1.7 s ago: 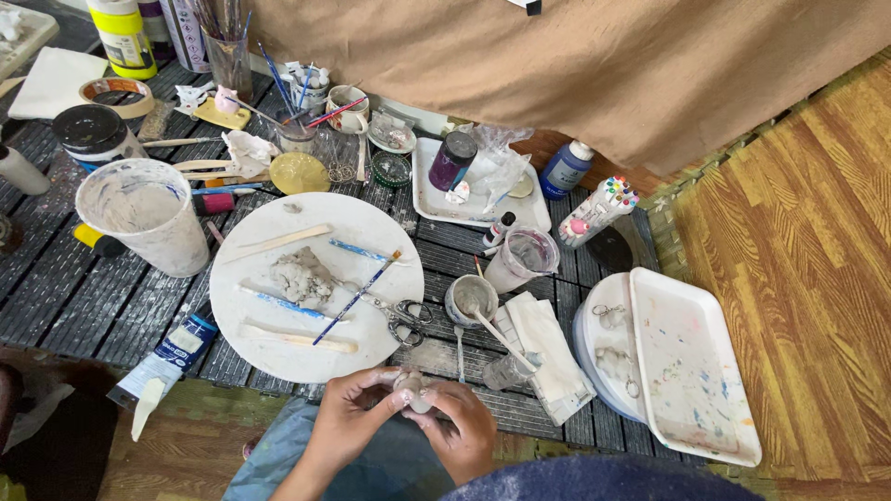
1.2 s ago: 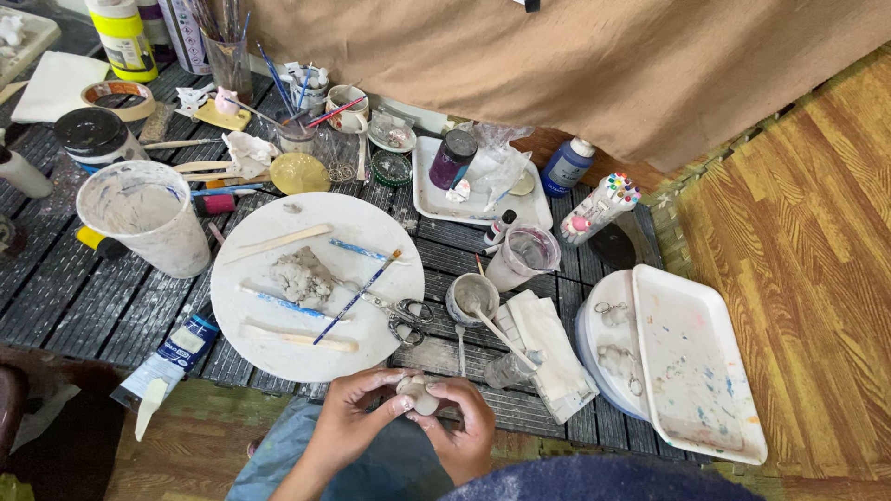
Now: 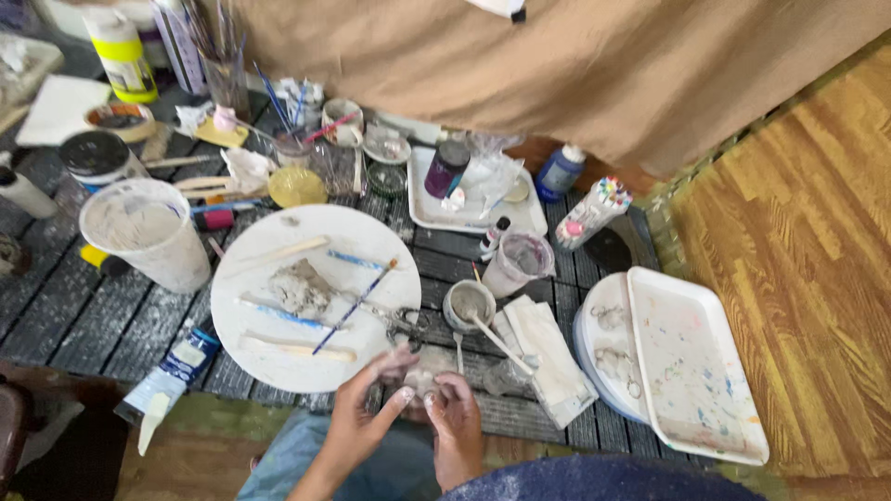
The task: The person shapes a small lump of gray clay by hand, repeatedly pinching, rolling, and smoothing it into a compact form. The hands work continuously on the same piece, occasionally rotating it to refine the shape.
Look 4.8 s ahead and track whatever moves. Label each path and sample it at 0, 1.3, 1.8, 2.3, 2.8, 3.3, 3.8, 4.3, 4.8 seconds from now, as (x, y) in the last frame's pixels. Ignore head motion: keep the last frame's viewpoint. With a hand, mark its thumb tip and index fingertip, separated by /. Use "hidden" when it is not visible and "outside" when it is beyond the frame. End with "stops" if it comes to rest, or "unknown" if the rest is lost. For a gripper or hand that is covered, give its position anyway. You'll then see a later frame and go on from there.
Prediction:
gray clay figure: (419, 381) (411, 381) (409, 380) (405, 385) (408, 386) (398, 377) (395, 384) (396, 385) (388, 374)
small gray clay ball: hidden hidden hidden hidden hidden (448, 380) (443, 385) (438, 389) (433, 394)
left hand: (405, 395)/(402, 356) (402, 389)/(405, 368) (406, 391)/(407, 371) (399, 388)/(405, 371) (405, 391)/(411, 376) (400, 385)/(401, 368) (390, 386)/(403, 371) (395, 386)/(406, 374) (385, 382)/(395, 356)
right hand: (429, 396)/(436, 379) (422, 396)/(426, 370) (421, 398)/(429, 378) (414, 401)/(427, 381) (424, 400)/(426, 381) (453, 383)/(441, 375) (401, 405)/(409, 376) (400, 407)/(409, 396) (426, 398)/(438, 369)

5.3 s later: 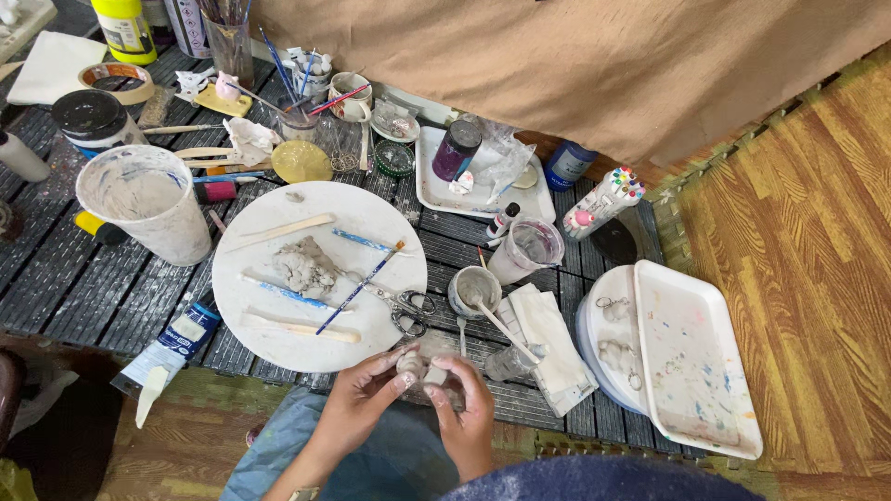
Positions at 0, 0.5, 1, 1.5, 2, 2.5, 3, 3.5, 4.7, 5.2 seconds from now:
gray clay figure: (411, 366) (412, 367) (414, 370) (376, 348) (347, 341) (348, 342) (350, 342) (347, 341) (376, 359) (393, 367)
small gray clay ball: (436, 374) (433, 376) (442, 375) (455, 368) (451, 373) (451, 378) (459, 374) (454, 382) (442, 368) (415, 376)
left hand: (407, 380)/(416, 349) (408, 383)/(415, 354) (408, 384)/(415, 356) (385, 366)/(380, 335) (356, 354)/(344, 326) (357, 355)/(347, 327) (358, 355)/(348, 325) (354, 354)/(344, 324) (368, 367)/(377, 343) (387, 378)/(394, 351)
right hand: (431, 386)/(441, 359) (426, 386)/(435, 363) (438, 383)/(444, 364) (459, 375)/(452, 357) (459, 370)/(442, 364) (454, 376)/(436, 368) (476, 372)/(450, 360) (457, 374)/(442, 381) (441, 379)/(446, 354) (416, 392)/(427, 363)

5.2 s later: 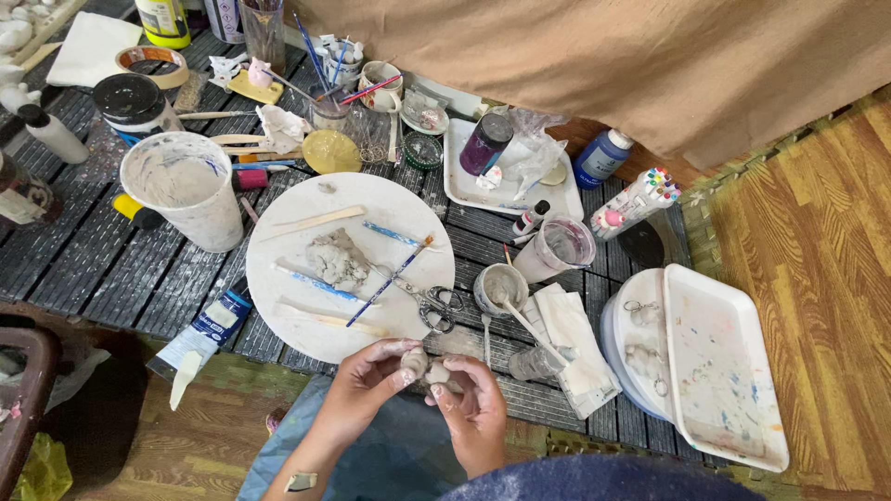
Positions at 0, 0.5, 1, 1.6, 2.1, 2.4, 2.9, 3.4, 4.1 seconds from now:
gray clay figure: (415, 363) (416, 364) (413, 367) (415, 368) (377, 347) (367, 344) (375, 351) (417, 366) (426, 369)
small gray clay ball: (437, 373) (437, 374) (430, 374) (432, 378) (461, 341) (476, 321) (500, 290) (443, 376) (446, 377)
left hand: (409, 374)/(416, 348) (416, 380)/(417, 351) (408, 397)/(412, 351) (409, 388)/(415, 355) (373, 360)/(376, 330) (363, 358)/(365, 329) (370, 366)/(374, 337) (409, 386)/(408, 348) (421, 389)/(421, 355)
right hand: (438, 390)/(449, 361) (436, 389)/(442, 366) (432, 387)/(436, 366) (433, 391)/(437, 370) (510, 269)/(512, 268) (498, 284)/(499, 283) (500, 298)/(508, 278) (446, 392)/(456, 367) (448, 392)/(454, 365)

